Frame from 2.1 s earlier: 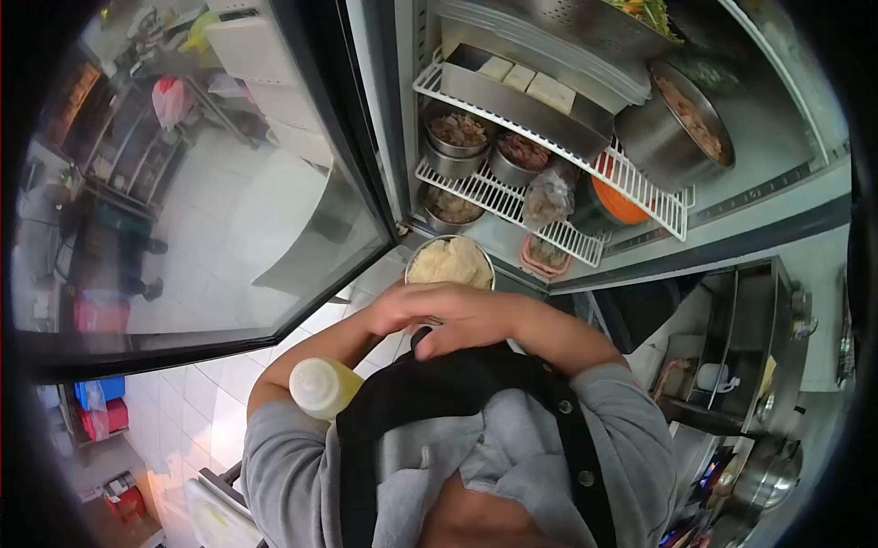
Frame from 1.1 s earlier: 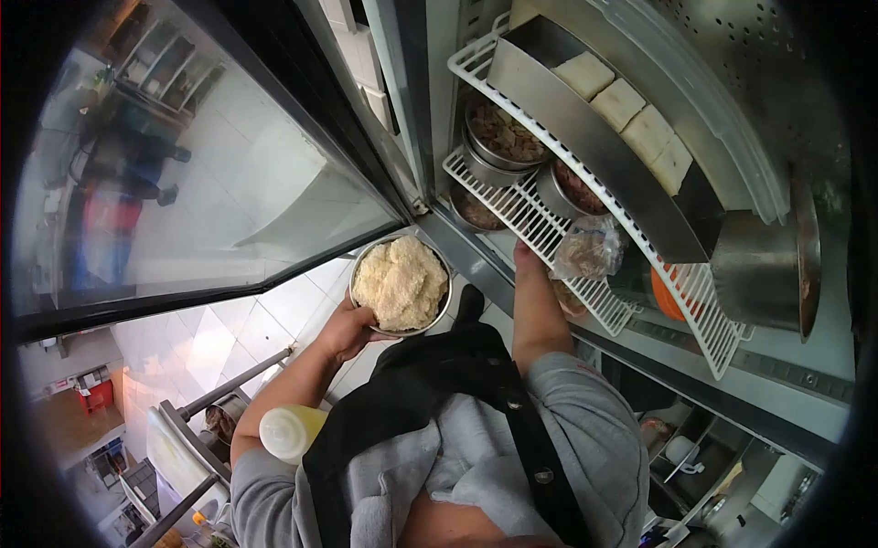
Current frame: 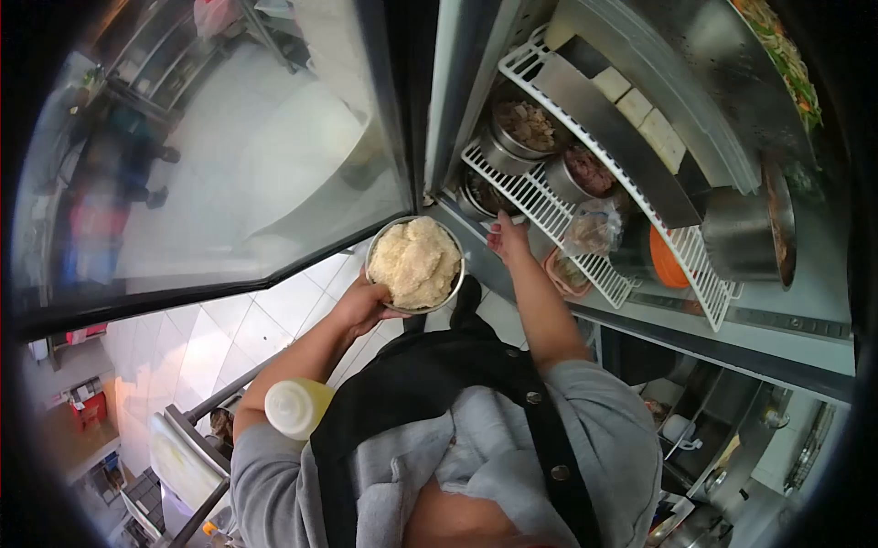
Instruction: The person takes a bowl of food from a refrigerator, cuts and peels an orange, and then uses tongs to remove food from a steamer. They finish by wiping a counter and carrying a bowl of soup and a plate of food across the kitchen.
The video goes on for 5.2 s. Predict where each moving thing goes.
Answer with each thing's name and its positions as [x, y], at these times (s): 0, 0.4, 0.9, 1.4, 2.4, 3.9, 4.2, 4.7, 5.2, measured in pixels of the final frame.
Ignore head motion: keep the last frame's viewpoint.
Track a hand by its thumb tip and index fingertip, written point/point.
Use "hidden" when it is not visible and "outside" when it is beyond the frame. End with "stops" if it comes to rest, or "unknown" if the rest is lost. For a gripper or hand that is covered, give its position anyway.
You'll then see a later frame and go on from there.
steel bowl of pale breaded food: [414, 263] [431, 273] [451, 288] [532, 261] hidden hidden hidden hidden hidden
yellow squeeze bottle: [302, 408] [302, 394] [300, 387] [299, 388] [327, 398] [346, 367] [345, 363] [345, 361] [317, 384]
left hand: [392, 296]/[395, 261] [404, 299]/[399, 254] [420, 306]/[416, 260] [421, 304]/[432, 283] [408, 310]/[431, 289] [435, 296]/[448, 283] [429, 297]/[441, 284] [433, 294]/[445, 282] [413, 298]/[434, 280]
right hand: [500, 214]/[496, 219] [470, 290]/[462, 266] [474, 315]/[465, 296] [532, 294]/[524, 281] [574, 213]/[569, 209] [582, 252]/[578, 250] [570, 249]/[567, 248] [573, 233]/[570, 232] [503, 219]/[499, 220]

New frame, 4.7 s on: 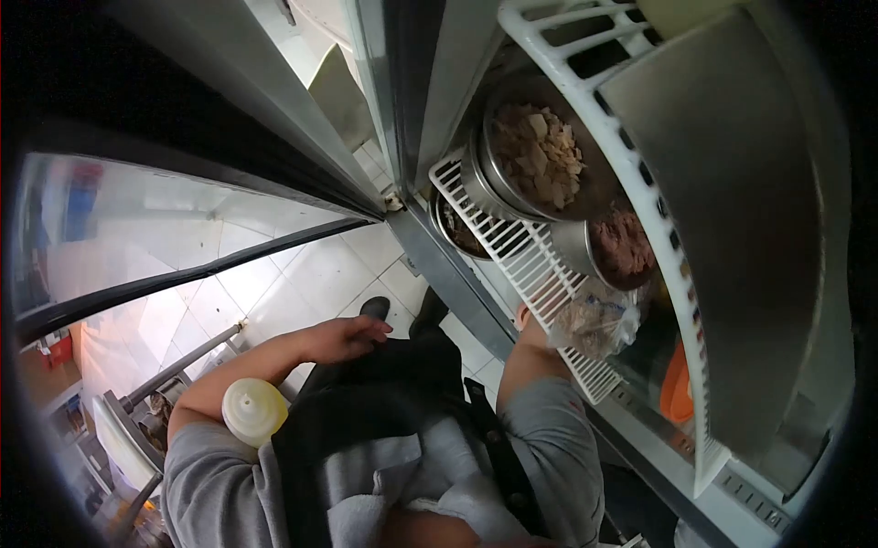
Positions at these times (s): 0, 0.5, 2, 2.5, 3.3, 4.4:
yellow squeeze bottle: [255, 411] [224, 429] [413, 355] [516, 269] stops
steel bowl of grey shrimp: [460, 225] [460, 225] [460, 225] [468, 221] [442, 309] [530, 357]
left hand: [368, 348]/[387, 333] [334, 362]/[364, 342] [415, 227]/[418, 214] [435, 203]/[427, 196] [400, 295]/[400, 281] [369, 369]/[362, 365]
right hand: [568, 279]/[565, 273] [484, 255]/[479, 252] [406, 399]/[434, 364] [520, 283]/[535, 262] [483, 351]/[491, 331] [521, 382]/[536, 367]

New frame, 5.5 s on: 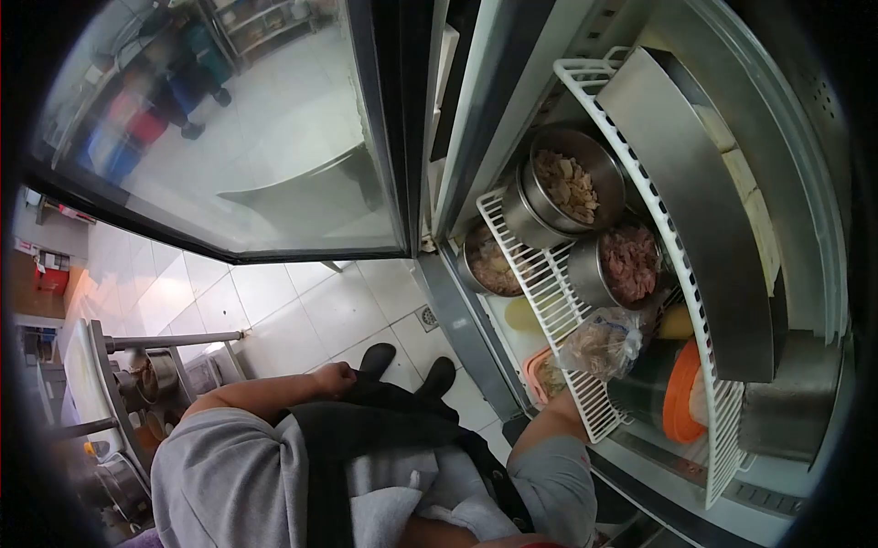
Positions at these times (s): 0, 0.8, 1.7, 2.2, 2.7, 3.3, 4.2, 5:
glass refrigerator door: [247, 137] [247, 137] [205, 60] [108, 113] hidden [744, 451] [88, 429] [88, 429]
left hand: [353, 382]/[351, 380] [246, 319]/[248, 318] [98, 252]/[117, 243] [125, 387]/[152, 387] [236, 497]/[254, 496] outside/[400, 530] [206, 398]/[209, 386] [136, 348]/[137, 349]
right hand: [620, 283]/[625, 280] [500, 360]/[520, 355] [383, 376]/[399, 352] [404, 449]/[410, 429] outside/[301, 515] [461, 543]/[458, 517] [316, 385]/[330, 384] [136, 259]/[138, 251]

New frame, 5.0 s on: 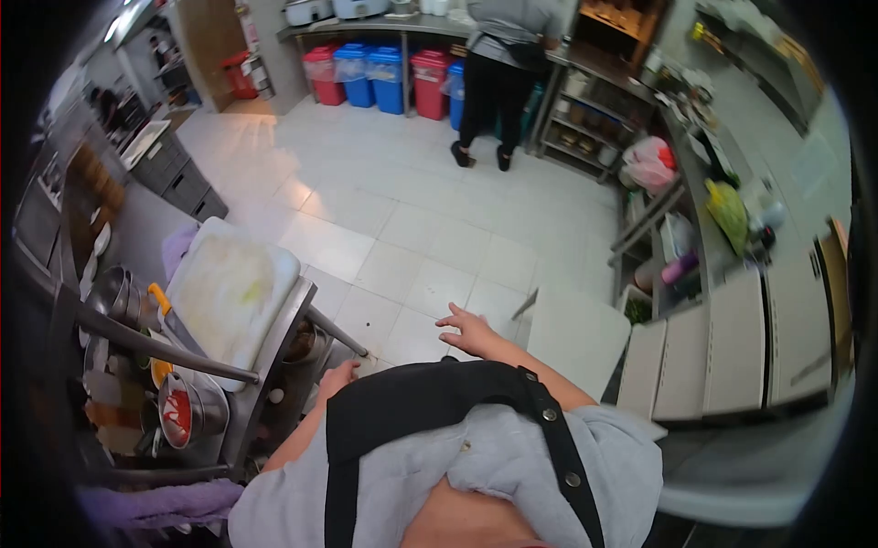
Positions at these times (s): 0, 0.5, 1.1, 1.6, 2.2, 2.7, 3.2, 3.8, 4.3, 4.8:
cut orange: hidden [161, 366] [161, 366] [161, 366] [161, 366] [145, 349] [129, 331] [216, 296] [219, 307] [209, 305]
knife with orange handle: [173, 321] [173, 321] [173, 321] [173, 321] [173, 321] [173, 321] [173, 321] [173, 321] [177, 319] [188, 278]
left hand: [367, 379]/[358, 371] [374, 273]/[367, 290] [284, 228]/[281, 221] [246, 239]/[233, 243] [224, 268]/[210, 268] [168, 369]/[155, 376] [144, 330]/[121, 340] [231, 289]/[204, 304] [233, 295]/[217, 325] [218, 298]/[203, 324]
right hand: [445, 337]/[444, 323] [416, 242]/[418, 246] [344, 201]/[339, 200] [308, 177]/[308, 179] [242, 214]/[235, 219] [225, 257]/[209, 264] [227, 254]/[211, 262] [186, 294]/[168, 300] [177, 294]/[164, 300] [202, 242]/[196, 250]

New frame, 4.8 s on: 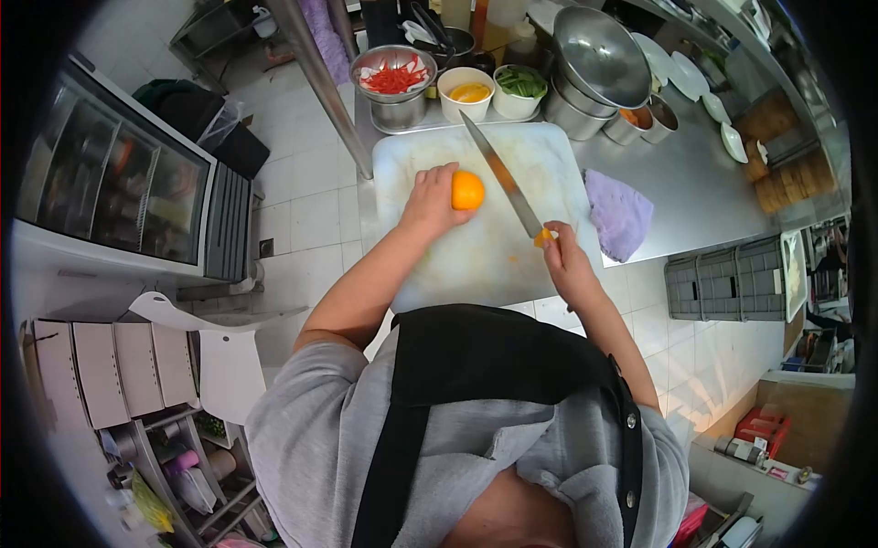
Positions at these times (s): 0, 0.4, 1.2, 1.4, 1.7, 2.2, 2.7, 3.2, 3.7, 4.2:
cut orange: [465, 190] [443, 161] [447, 179] [449, 180] [450, 179] [450, 178] [452, 179] [459, 176] [459, 176] [460, 185]
orange wedge: hidden hidden hidden hidden hidden hidden hidden [429, 140] [476, 86] [468, 87]
knife with orange handle: [510, 188] [523, 203] [489, 213] [482, 214] [481, 213] [474, 201] [456, 183] [521, 208] [517, 197] [521, 168]
left hand: [468, 209]/[453, 167] [415, 151]/[459, 155] [449, 199]/[430, 160] [449, 199]/[434, 166] [447, 197]/[436, 167] [449, 198]/[437, 166] [451, 198]/[435, 165] [451, 152]/[424, 123] [487, 102]/[471, 80] [467, 199]/[470, 178]
right hand: [543, 244]/[549, 228] [535, 259]/[538, 245] [525, 284]/[523, 242] [522, 287]/[517, 244] [524, 286]/[517, 243] [519, 278]/[508, 231] [502, 253]/[484, 209] [539, 284]/[547, 237] [545, 271]/[541, 232] [533, 201]/[530, 181]

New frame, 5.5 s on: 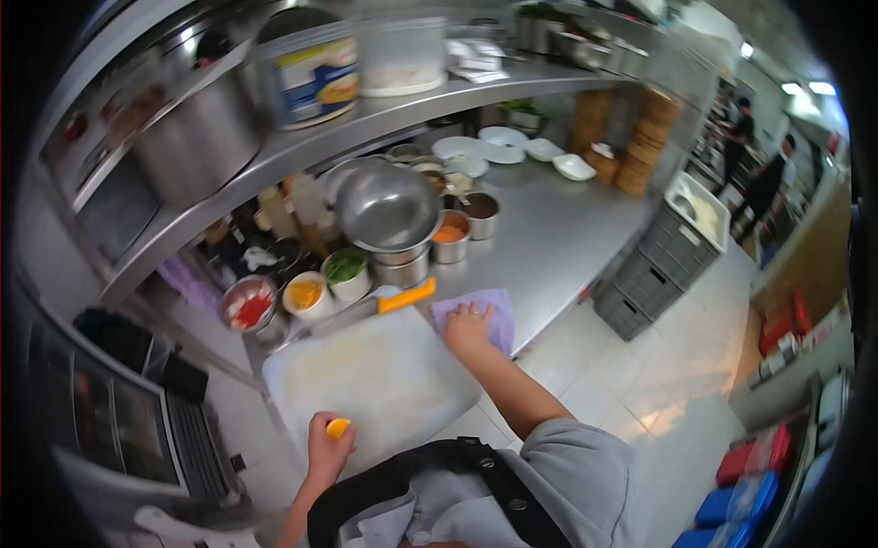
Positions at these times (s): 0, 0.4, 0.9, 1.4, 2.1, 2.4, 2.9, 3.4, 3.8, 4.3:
cut orange: [338, 429] [279, 458] [198, 493] [156, 441] [142, 354] [130, 329] [126, 299] [113, 277] [102, 286] [90, 300]
left hand: [353, 429]/[340, 421] [292, 460]/[280, 450] [203, 494]/[195, 489] [159, 439]/[153, 439] [145, 352]/[143, 355] [131, 325]/[129, 328] [127, 294]/[124, 298] [115, 278]/[118, 281] [102, 288]/[103, 290] [91, 301]/[92, 304]
right hand: [443, 329]/[444, 310] [292, 452]/[283, 444] [204, 489]/[205, 491] [161, 437]/[161, 444] [145, 349]/[146, 356] [136, 327]/[137, 333] [132, 298]/[132, 302] [113, 272]/[112, 274] [102, 283]/[102, 285] [91, 299]/[91, 301]

